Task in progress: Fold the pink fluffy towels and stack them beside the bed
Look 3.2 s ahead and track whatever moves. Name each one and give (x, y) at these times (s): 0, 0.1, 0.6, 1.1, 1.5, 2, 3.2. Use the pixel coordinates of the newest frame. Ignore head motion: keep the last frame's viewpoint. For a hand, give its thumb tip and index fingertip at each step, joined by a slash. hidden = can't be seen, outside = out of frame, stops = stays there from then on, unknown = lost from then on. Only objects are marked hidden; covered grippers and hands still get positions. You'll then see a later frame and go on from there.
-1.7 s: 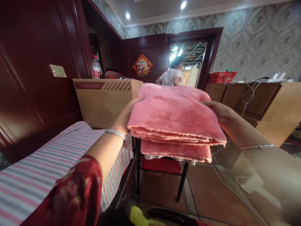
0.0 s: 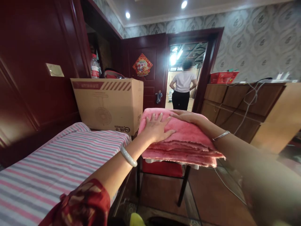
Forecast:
left hand: (176, 131)/(171, 117) (175, 134)/(171, 118) (169, 119)/(163, 110) (161, 123)/(162, 116) (151, 140)/(156, 127) (141, 143)/(152, 127) (73, 210)/(84, 185)
right hand: (169, 115)/(165, 111) (169, 116)/(166, 112) (170, 115)/(166, 111) (171, 116)/(169, 112) (173, 115)/(169, 110) (180, 145)/(171, 122) (148, 193)/(133, 186)

